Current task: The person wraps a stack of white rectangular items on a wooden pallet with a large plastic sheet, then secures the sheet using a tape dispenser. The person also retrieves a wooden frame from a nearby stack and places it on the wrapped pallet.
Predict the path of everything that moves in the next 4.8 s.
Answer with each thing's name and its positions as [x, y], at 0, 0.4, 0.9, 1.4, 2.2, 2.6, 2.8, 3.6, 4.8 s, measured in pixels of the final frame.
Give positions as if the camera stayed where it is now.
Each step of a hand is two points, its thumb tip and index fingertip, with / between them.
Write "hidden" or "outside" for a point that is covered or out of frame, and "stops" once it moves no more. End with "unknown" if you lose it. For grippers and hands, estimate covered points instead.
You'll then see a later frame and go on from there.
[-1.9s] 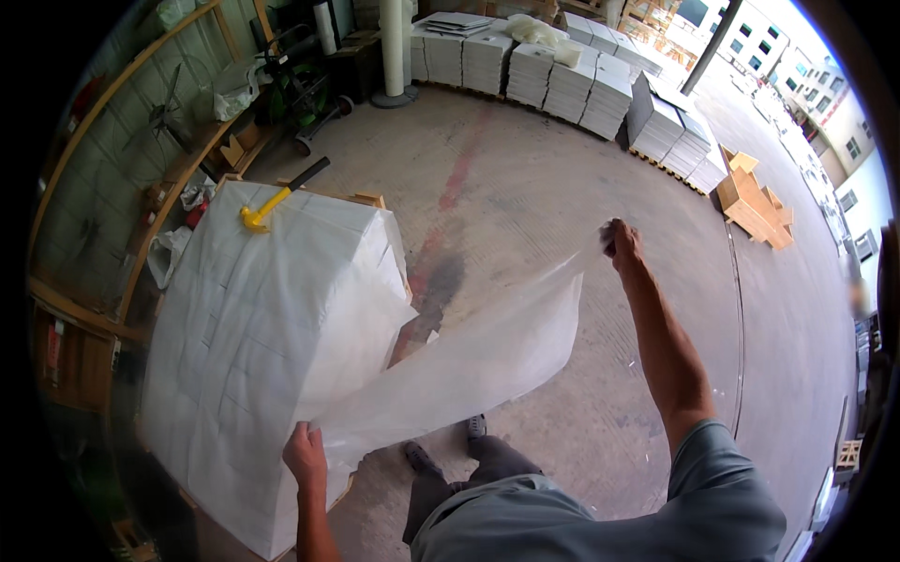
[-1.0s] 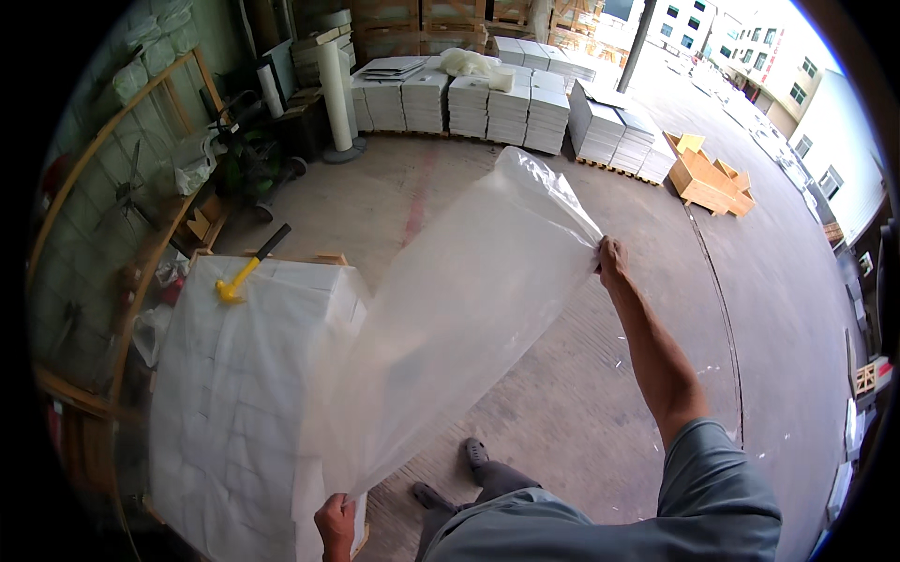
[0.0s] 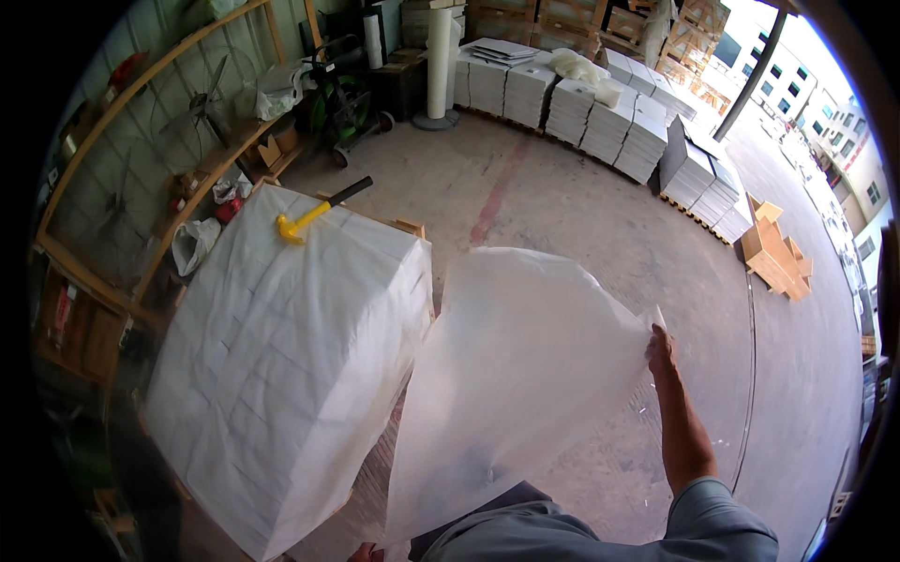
large translucent plastic sheet: [513, 372] [481, 388] [421, 404] [358, 408] [309, 421] [308, 392] [335, 416] [427, 414] [348, 390]
left hand: [383, 551]/[376, 546] [340, 557]/[331, 551] [263, 545]/[267, 553] [257, 550]/[262, 558] [259, 544]/[261, 555] [257, 551]/[267, 561] outside [314, 561]/[311, 559] outside
right hand: [660, 325]/[654, 334] [625, 288]/[620, 297] [483, 242]/[476, 249] [414, 239]/[412, 246] [368, 234]/[372, 239] [364, 237]/[363, 244] [413, 268]/[409, 277] [567, 371]/[563, 377] [398, 215]/[393, 222]

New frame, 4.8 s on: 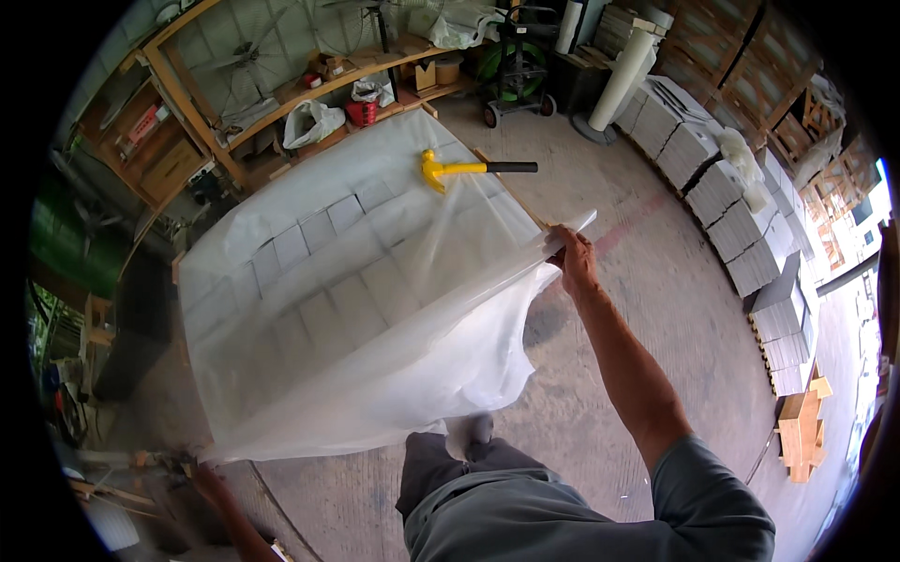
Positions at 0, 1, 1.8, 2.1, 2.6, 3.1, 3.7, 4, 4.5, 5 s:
large translucent plastic sheet: [422, 365] [332, 293] [341, 311] [396, 342] [395, 348] [404, 332] [344, 296] [337, 287] [337, 282] [324, 272]
left hand: [212, 465]/[205, 461] [165, 363]/[170, 368] [208, 349]/[199, 349] [241, 290]/[242, 306] [218, 314]/[220, 316] [249, 344]/[242, 330] [207, 321]/[209, 325] [203, 301]/[205, 304] [242, 289]/[222, 286] [207, 306]/[191, 310]
right hand: [561, 227]/[551, 229] [483, 139]/[482, 146] [491, 173]/[495, 179] [496, 172]/[500, 176] [494, 167]/[496, 172] [481, 162]/[484, 167] [477, 153]/[481, 159] [470, 141]/[472, 147] [448, 156]/[454, 153] [437, 158]/[438, 146]

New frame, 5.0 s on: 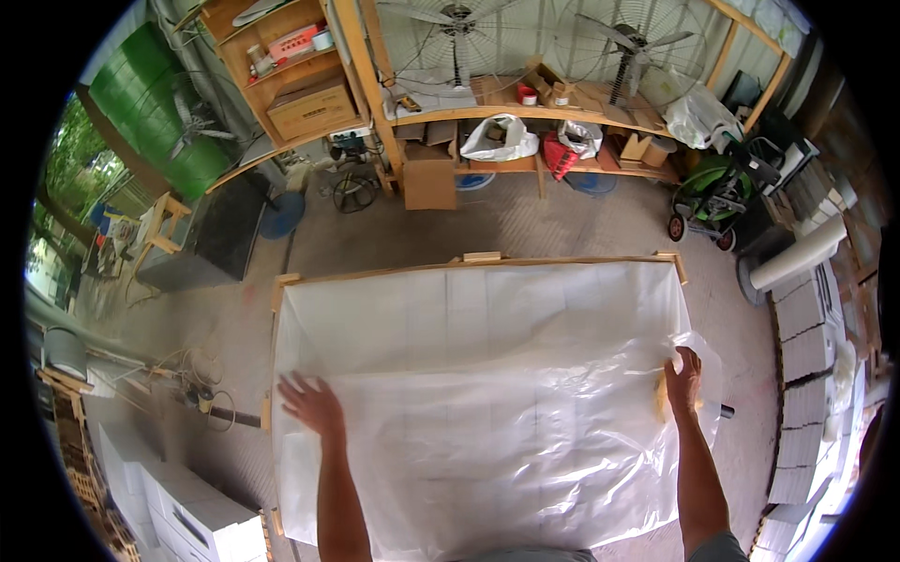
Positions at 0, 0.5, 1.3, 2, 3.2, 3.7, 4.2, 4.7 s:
large translucent plastic sheet: [499, 450] [491, 449] [493, 445] [529, 426] [490, 434] [498, 420] stops
yellow claw hammer with black grip: [675, 399] [675, 399] [675, 399] [670, 397] [737, 371] [447, 402] stops
left hand: [316, 380]/[291, 374] [290, 392]/[295, 386] [286, 378]/[266, 377] [392, 413]/[366, 397] [389, 414]/[364, 399] [360, 415]/[337, 402] [357, 417]/[333, 403] [321, 528]/[309, 511]
right hand: [671, 363]/[680, 349] [601, 366]/[605, 341] [609, 361]/[618, 340] [710, 409]/[709, 398] [731, 418]/[737, 423] [505, 413]/[510, 406] [521, 509]/[533, 489] [536, 518]/[558, 495]

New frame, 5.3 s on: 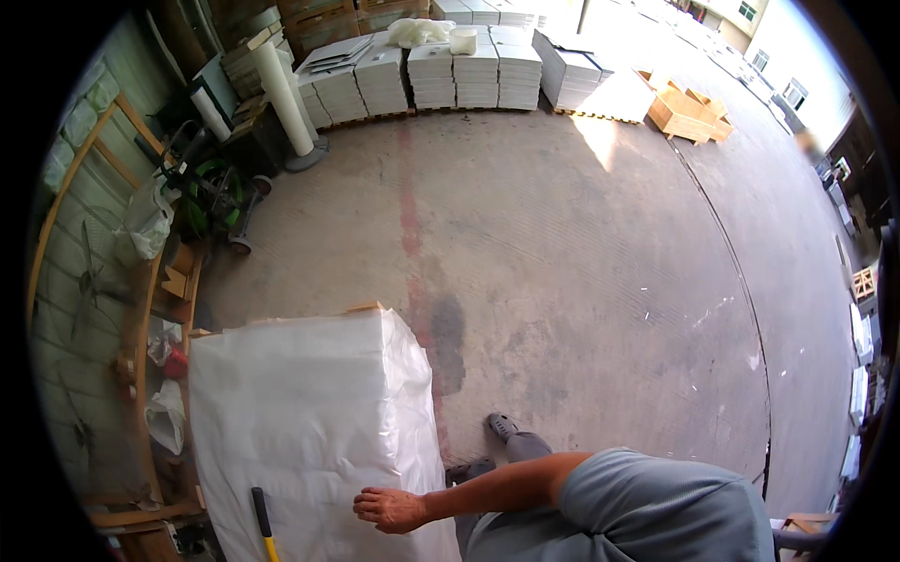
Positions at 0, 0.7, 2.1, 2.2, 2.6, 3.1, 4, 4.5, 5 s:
large translucent plastic sheet: [345, 443] [373, 467] [362, 477] [363, 475] [367, 465] [353, 480] [344, 526] [342, 516] [342, 516]
right hand: [380, 526]/[363, 516] [550, 405]/[551, 404] [609, 459]/[607, 461] [615, 451]/[613, 452] [608, 424]/[607, 426] [565, 458]/[564, 459] outside outside outside

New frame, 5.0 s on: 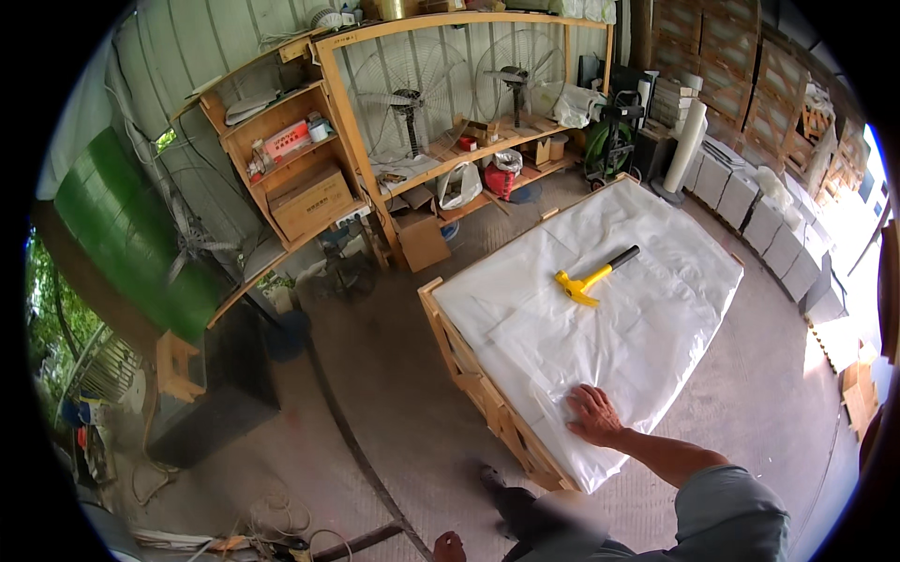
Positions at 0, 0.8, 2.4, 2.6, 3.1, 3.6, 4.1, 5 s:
red tape dispenser: [467, 142] [467, 142] [467, 142] [467, 142] [474, 156] [484, 163] [481, 190] [549, 208]
left hand: [453, 536]/[454, 536] [322, 449]/[326, 456] [372, 251]/[371, 257] [367, 242]/[367, 249] [389, 218]/[389, 224] [474, 149]/[475, 155] [480, 184]/[490, 187] [562, 217]/[559, 223]
right hand: [573, 424]/[572, 399] [424, 320]/[426, 306] [460, 162]/[466, 161] [463, 149]/[467, 144] [476, 157]/[474, 160] [492, 170]/[484, 168] [482, 193]/[479, 196] [547, 195]/[547, 207]

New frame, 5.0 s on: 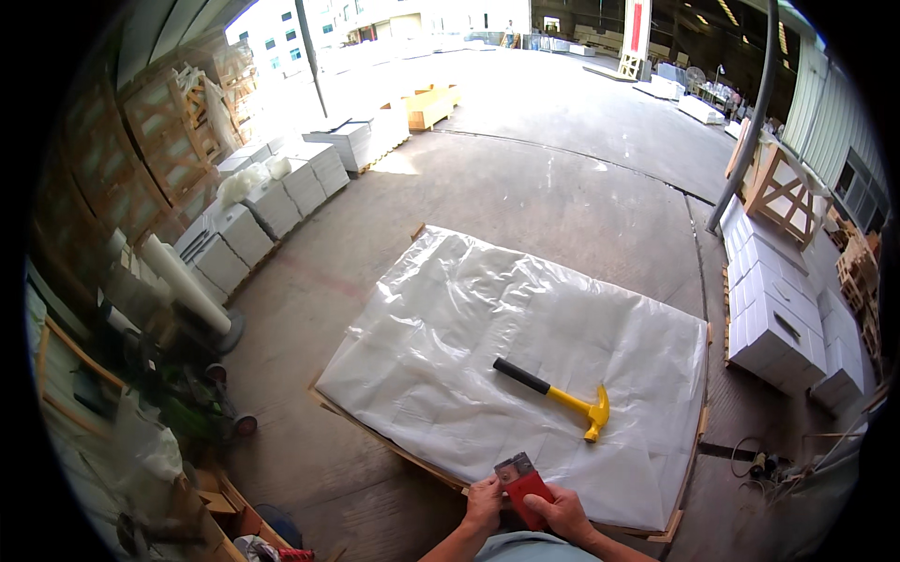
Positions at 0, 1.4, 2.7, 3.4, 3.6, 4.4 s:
large translucent plastic sheet: [527, 358] [520, 358] [531, 379] stops
yellow claw hammer with black grip: [560, 396] [560, 396] [560, 396] [560, 396] [561, 393] [580, 376]
red tape dispenser: [525, 490] [493, 381] [595, 427] [654, 435] stops
left hand: [503, 472]/[511, 473] [343, 341]/[327, 345] [497, 396]/[477, 371] [493, 389]/[478, 369] [549, 397]/[555, 382] [589, 385]/[596, 376]
right hand: [530, 498]/[528, 494] [506, 405]/[515, 414] [596, 447]/[601, 450] [645, 450]/[649, 451] [644, 452]/[645, 453] [641, 456]/[639, 458]

